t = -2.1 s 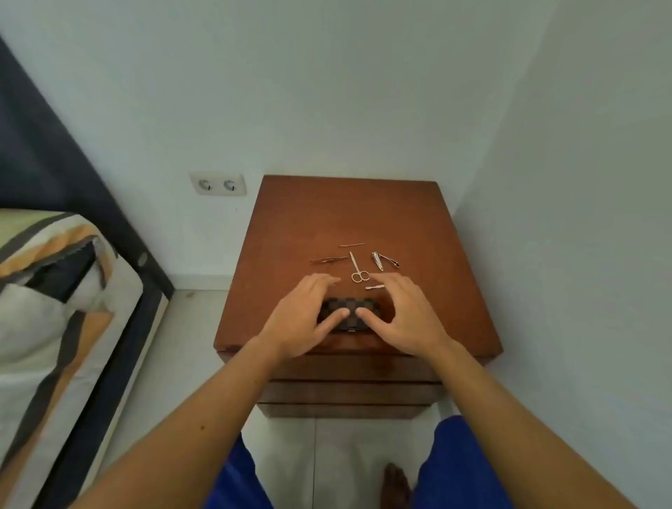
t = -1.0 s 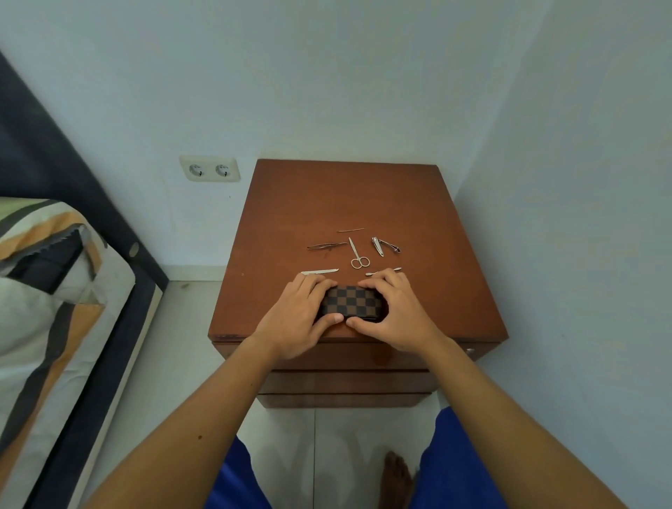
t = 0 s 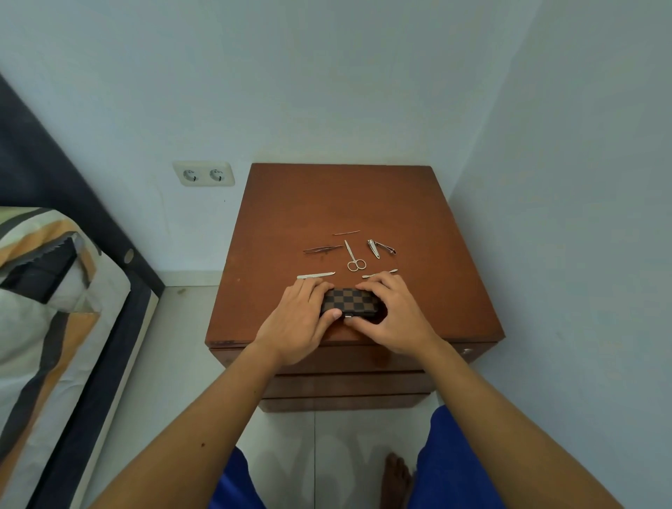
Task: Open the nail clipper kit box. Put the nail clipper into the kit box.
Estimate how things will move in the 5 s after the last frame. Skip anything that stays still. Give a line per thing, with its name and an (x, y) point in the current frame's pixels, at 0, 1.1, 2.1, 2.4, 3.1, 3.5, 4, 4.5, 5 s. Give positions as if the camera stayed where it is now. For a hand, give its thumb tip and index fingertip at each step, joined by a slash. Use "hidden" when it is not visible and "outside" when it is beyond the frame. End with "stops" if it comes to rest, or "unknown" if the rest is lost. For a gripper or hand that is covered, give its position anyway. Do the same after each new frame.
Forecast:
brown checkered manicure kit case: (351, 302) (353, 302) (351, 304) (351, 304) (345, 288) (344, 288) (343, 288) (348, 310) (346, 313)
left hand: (338, 306)/(330, 287) (340, 303)/(332, 289) (338, 305)/(332, 283) (338, 297)/(332, 287) (324, 259)/(313, 293) (324, 259)/(312, 292) (324, 273)/(310, 258) (341, 337)/(323, 276) (335, 344)/(321, 305)
right hand: (348, 316)/(356, 290) (349, 314)/(355, 289) (347, 323)/(356, 288) (346, 324)/(356, 286) (348, 327)/(363, 272) (348, 326)/(362, 272) (347, 324)/(362, 269) (359, 346)/(373, 311) (370, 312)/(369, 282)

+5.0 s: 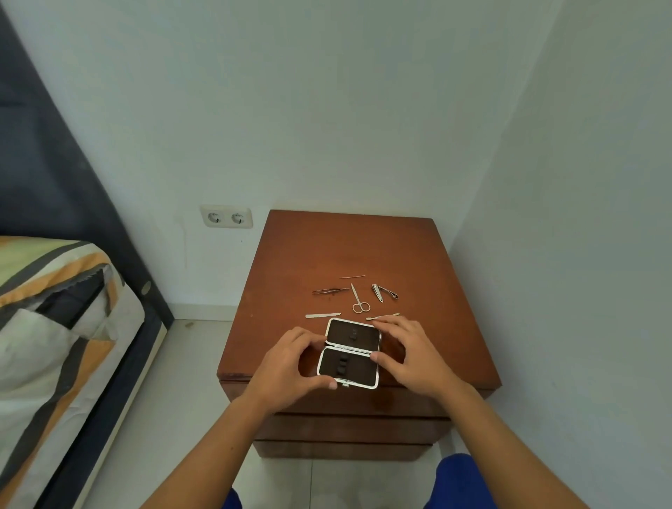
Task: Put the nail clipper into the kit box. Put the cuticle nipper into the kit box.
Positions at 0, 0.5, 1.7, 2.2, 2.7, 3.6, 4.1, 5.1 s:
silver nail clipper: (377, 293) (377, 293) (377, 293) (377, 293) (375, 288) (322, 332) (320, 341) (323, 343)
left hand: (338, 382)/(327, 343) (314, 357)/(314, 336) (328, 378)/(317, 321) stops
right hand: (372, 353)/(372, 324) (380, 375)/(379, 365) (373, 375)/(377, 362) (376, 306)/(378, 298) (376, 292)/(372, 282) (321, 323)/(325, 319) (318, 332)/(321, 327) (388, 294)/(390, 288)

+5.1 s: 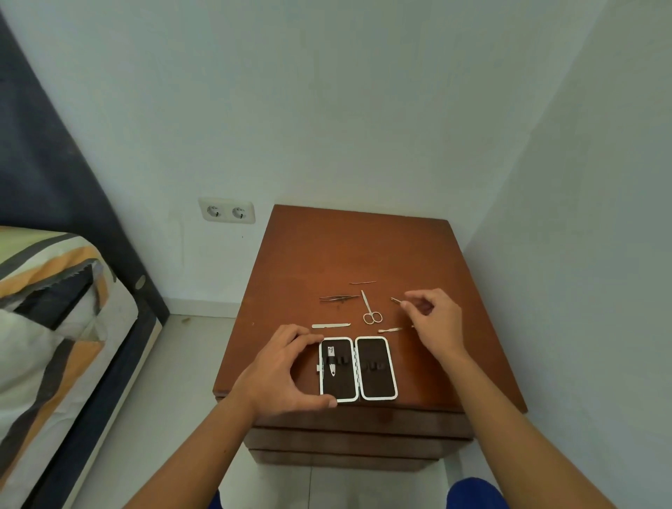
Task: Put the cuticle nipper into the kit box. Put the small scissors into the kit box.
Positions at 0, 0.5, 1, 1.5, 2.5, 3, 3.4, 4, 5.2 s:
slanted silver cuticle nipper: (400, 302) (390, 308) (358, 328) (351, 339) (346, 358) stops
small silver scissors: (370, 311) (370, 311) (370, 311) (370, 311) (370, 311) (370, 311) (370, 311) (373, 312) (358, 374)
right hand: (403, 304)/(404, 297) (395, 313)/(395, 303) (365, 326)/(363, 319) (353, 326)/(351, 323) (345, 348)/(342, 336) (346, 348)/(344, 334) (379, 318)/(377, 309) (382, 317)/(381, 311) (374, 369)/(373, 367)

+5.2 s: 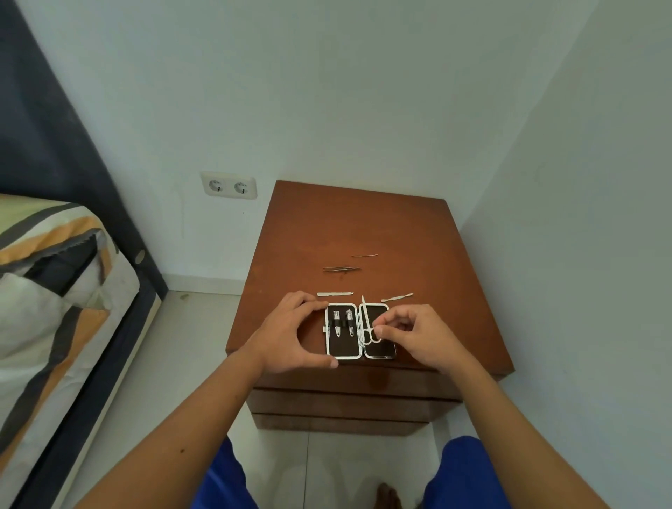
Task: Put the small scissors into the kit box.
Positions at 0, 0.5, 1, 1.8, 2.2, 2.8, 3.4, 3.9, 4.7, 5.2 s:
small silver scissors: (369, 325) (354, 359) (351, 353) (347, 344) (346, 343) (343, 330) (343, 329) (344, 330) (345, 336) (345, 336)
right hand: (377, 332)/(376, 330) (364, 358)/(363, 361) (361, 351)/(361, 355) (355, 343)/(356, 349) (352, 343)/(351, 342) (343, 336)/(343, 307) (344, 335)/(346, 297) (346, 338)/(350, 312) (346, 342)/(347, 310) (373, 300)/(374, 290)

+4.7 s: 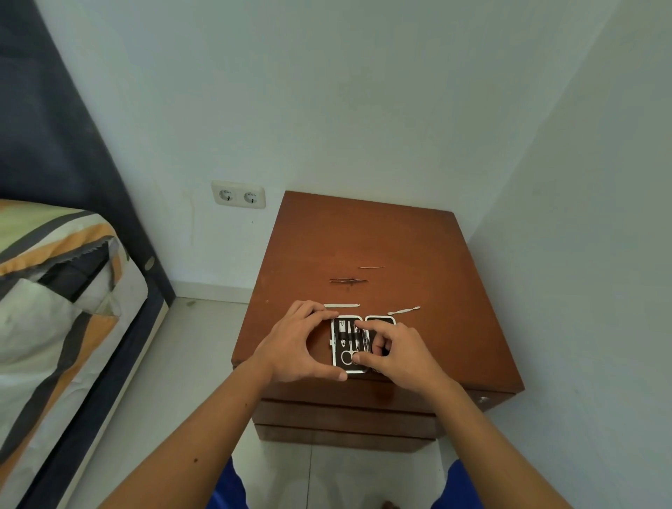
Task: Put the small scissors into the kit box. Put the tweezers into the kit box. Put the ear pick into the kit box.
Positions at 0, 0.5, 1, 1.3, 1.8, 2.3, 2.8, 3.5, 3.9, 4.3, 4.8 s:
metal tweezers: (349, 280) (349, 280) (349, 280) (348, 283) (372, 294) (392, 318) (384, 329) (385, 343) stops
right hand: (352, 355)/(354, 322) (380, 312)/(381, 303) (360, 282)/(359, 271) (362, 281)/(360, 281) (388, 299)/(387, 291) (396, 298)/(396, 294) (380, 310)/(379, 306) (377, 327)/(377, 313) (384, 319)/(384, 307) (422, 310)/(421, 298) (420, 314)/(417, 310)

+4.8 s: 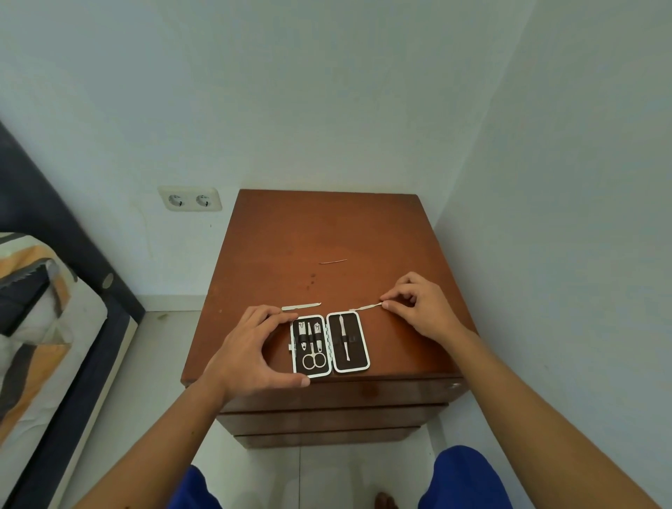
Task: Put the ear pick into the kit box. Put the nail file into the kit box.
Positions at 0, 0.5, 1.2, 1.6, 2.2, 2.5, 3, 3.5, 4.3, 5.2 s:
thin metal ear pick: (366, 306) (363, 294) (354, 311) (340, 319) (336, 337) stops
flat metal nail file: (301, 306) (301, 306) (301, 306) (301, 306) (301, 306) (301, 306) (301, 306) (301, 308) (314, 295) (364, 286)
right hand: (384, 305)/(381, 301) (382, 294)/(381, 293) (360, 294)/(358, 291) (344, 299)/(341, 298) (335, 319)/(332, 313) (334, 324)/(332, 313) (319, 303)/(317, 299) (318, 303)/(318, 307) (331, 297)/(323, 293) (368, 300)/(358, 290)

